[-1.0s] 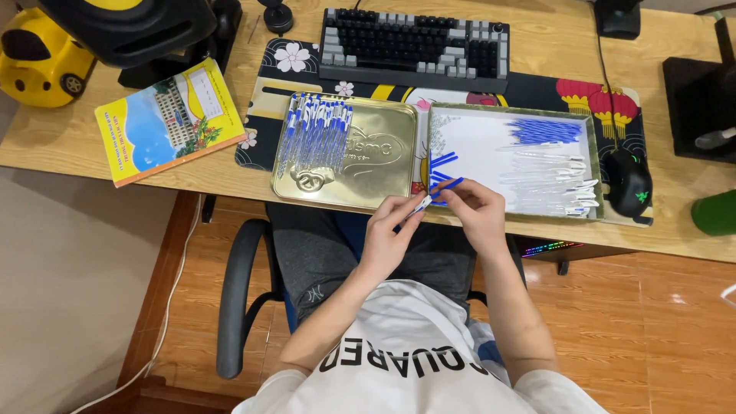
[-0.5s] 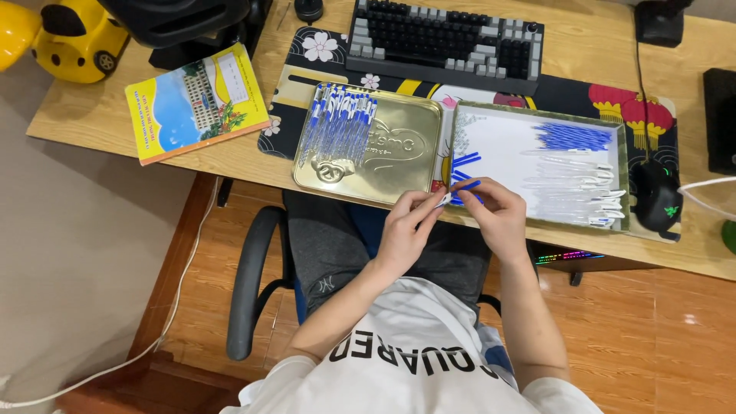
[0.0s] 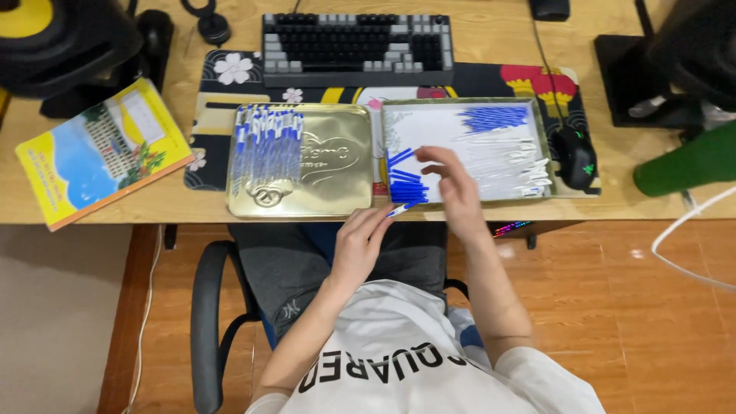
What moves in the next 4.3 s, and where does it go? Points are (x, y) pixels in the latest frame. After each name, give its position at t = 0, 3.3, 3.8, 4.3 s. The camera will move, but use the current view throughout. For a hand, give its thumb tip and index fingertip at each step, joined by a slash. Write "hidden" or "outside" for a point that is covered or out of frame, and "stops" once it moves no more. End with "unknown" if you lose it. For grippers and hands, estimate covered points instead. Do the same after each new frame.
clear pen barrel with white clip: (392, 213) (316, 160) (309, 126) (309, 126)
left hand: (392, 219)/(397, 204) (321, 166)/(312, 150) (346, 136)/(352, 143) (353, 328)/(370, 331)

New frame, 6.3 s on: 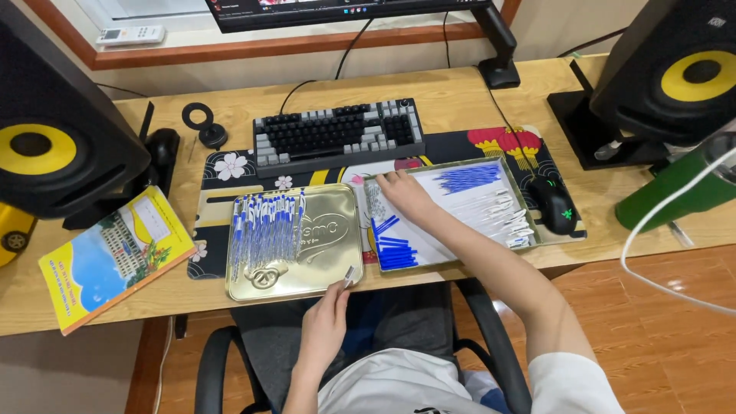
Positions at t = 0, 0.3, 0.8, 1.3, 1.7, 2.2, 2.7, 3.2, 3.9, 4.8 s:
clear pen barrel with white clip: (347, 279) (341, 281) (361, 286) (358, 287) (359, 288) (358, 289) (338, 277) (340, 252) (326, 270) (336, 267)
thin blue ink refill: hidden hidden hidden hidden hidden hidden (470, 172) (419, 228) (360, 250) hidden
left hand: (345, 296)/(347, 285) (342, 294)/(345, 269) (362, 292)/(363, 280) (360, 293)/(362, 280) (365, 295)/(362, 283) (362, 294)/(363, 283) (345, 280)/(338, 270) (350, 255)/(347, 238) (338, 271)/(332, 260) (348, 267)/(343, 258)
right hand: (395, 193)/(381, 178) (380, 215)/(377, 214) (374, 278)/(369, 274) (423, 211)/(422, 210) (470, 198)/(472, 194) (463, 193)/(464, 181) (467, 175)/(469, 171) (415, 217)/(410, 201) (342, 268)/(335, 259) (386, 244)/(372, 223)

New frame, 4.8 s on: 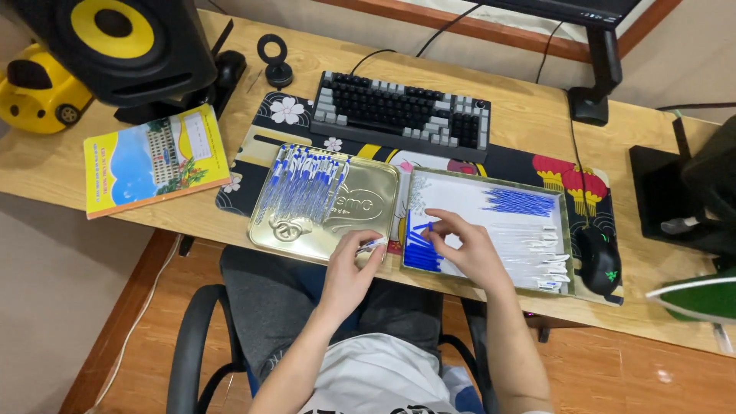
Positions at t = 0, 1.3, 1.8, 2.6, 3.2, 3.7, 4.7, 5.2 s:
clear pen barrel with white clip: (371, 244) (407, 269) (390, 260) (413, 276) (435, 305) (371, 213) (344, 184) (344, 184)
blue pen plunger: (423, 227) (432, 258) (406, 255) hidden hidden hidden hidden hidden
clear pen barrel with white clip: hidden hidden hidden hidden hidden hidden (412, 250) (334, 272)
left hand: (383, 249)/(381, 238) (413, 273)/(428, 258) (394, 266)/(396, 250) (408, 283)/(411, 277) (428, 311)/(436, 298) (374, 225)/(368, 220) (408, 242)/(418, 266) (341, 271)/(351, 279)
right hand: (428, 239)/(421, 214) (442, 258)/(440, 246) (401, 264)/(396, 249) (498, 288)/(486, 238) (458, 315)/(443, 259) (503, 256)/(502, 236) (405, 288)/(399, 278) (417, 222)/(415, 215)

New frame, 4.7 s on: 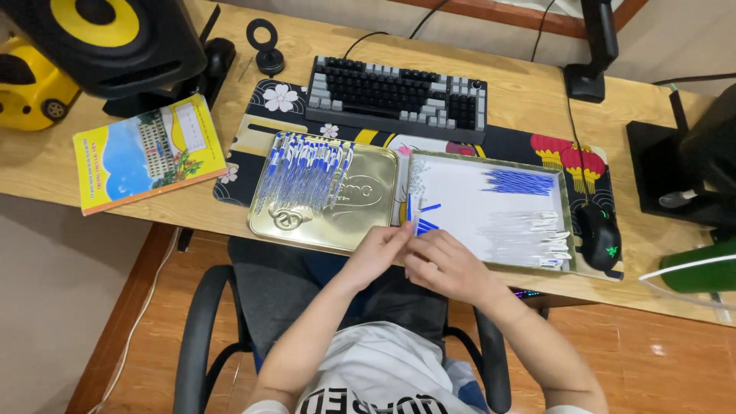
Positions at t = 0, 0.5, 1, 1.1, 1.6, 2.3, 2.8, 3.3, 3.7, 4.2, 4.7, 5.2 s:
clear pen barrel with white clip: (412, 230) (335, 255) (383, 262) (390, 264) (400, 270) (385, 268) (356, 259) (384, 263) (400, 273) (407, 278) (384, 268) (376, 241)
thin blue ink refill: hidden hidden hidden hidden hidden hidden (505, 176) (474, 248) (464, 253) (454, 274) hidden hidden
blue pen plunger: hidden hidden hidden hidden hidden hidden hidden hidden hidden hidden (420, 223) (432, 211)
left hand: (408, 222)/(419, 246) (341, 254)/(352, 262) (386, 269)/(395, 247) (394, 269)/(401, 262) (411, 274)/(411, 267) (398, 271)/(396, 268) (372, 255)/(358, 273) (400, 262)/(404, 255) (424, 274)/(425, 268) (425, 280)/(427, 272) (403, 270)/(403, 262) (385, 242)/(388, 227)
right hand: (406, 268)/(400, 257) (416, 203)/(414, 196) (408, 241)/(404, 238) (402, 256)/(400, 254) (421, 273)/(416, 269) (503, 195)/(501, 190) (509, 178)/(512, 178) (454, 240)/(451, 238) (431, 263)/(434, 256) (429, 276)/(426, 272) (432, 235)/(426, 223) (429, 212)/(429, 206)

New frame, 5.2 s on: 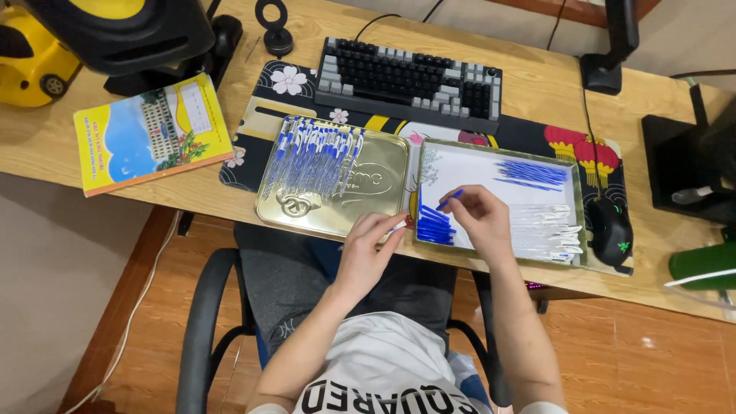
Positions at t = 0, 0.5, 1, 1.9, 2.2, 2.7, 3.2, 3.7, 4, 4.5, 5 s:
clear pen barrel with white clip: (393, 229) (396, 237) (399, 237) (412, 250) (427, 259) (442, 259) (415, 240) (417, 233) (364, 169) hidden hidden
blue pen plunger: (450, 200) (424, 223) (424, 230) hidden hidden hidden hidden hidden hidden hidden hidden
left hand: (402, 230)/(405, 215) (406, 237)/(412, 221) (408, 241)/(415, 226) (403, 267)/(416, 236) (425, 272)/(421, 256) (439, 267)/(427, 261) (416, 249)/(408, 239) (416, 243)/(411, 232) (373, 176)/(360, 174) (368, 168)/(364, 161) (422, 199)/(437, 217)
right hand: (446, 201)/(446, 195) (422, 225)/(424, 217) (415, 239)/(415, 228) (540, 268)/(535, 203) (534, 288)/(530, 216) (480, 275)/(472, 209) (549, 263)/(541, 195) (541, 269)/(537, 198) (556, 226)/(554, 210) (524, 212)/(521, 207) (418, 249)/(412, 237)

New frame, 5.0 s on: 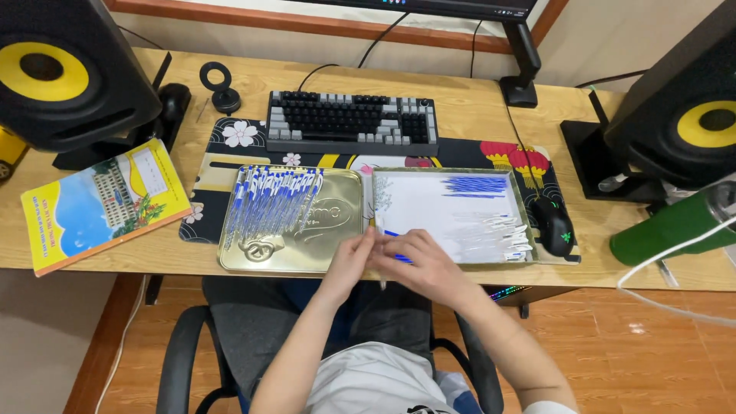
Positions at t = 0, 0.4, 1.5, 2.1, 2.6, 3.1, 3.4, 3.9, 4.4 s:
clear pen barrel with white clip: (376, 247) (345, 222) (353, 229) (365, 240) (365, 242) (361, 241) (358, 241) (367, 238) (376, 235)
thin blue ink refill: hidden hidden hidden hidden hidden hidden hidden (441, 223) (425, 213)
left hand: (376, 223)/(394, 238) (348, 227)/(354, 231) (361, 232)/(359, 220) (377, 244)/(374, 234) (376, 246)/(374, 235) (374, 245)/(369, 235) (369, 246)/(366, 236) (380, 241)/(375, 232) (386, 241)/(381, 231)
right hand: (379, 269)/(370, 259) (395, 220)/(389, 210) (401, 204)/(397, 194) (383, 235)/(383, 225) (380, 240)/(378, 234) (459, 194)/(455, 190) (464, 186)/(461, 187) (437, 205)/(438, 195) (410, 221)/(408, 215)

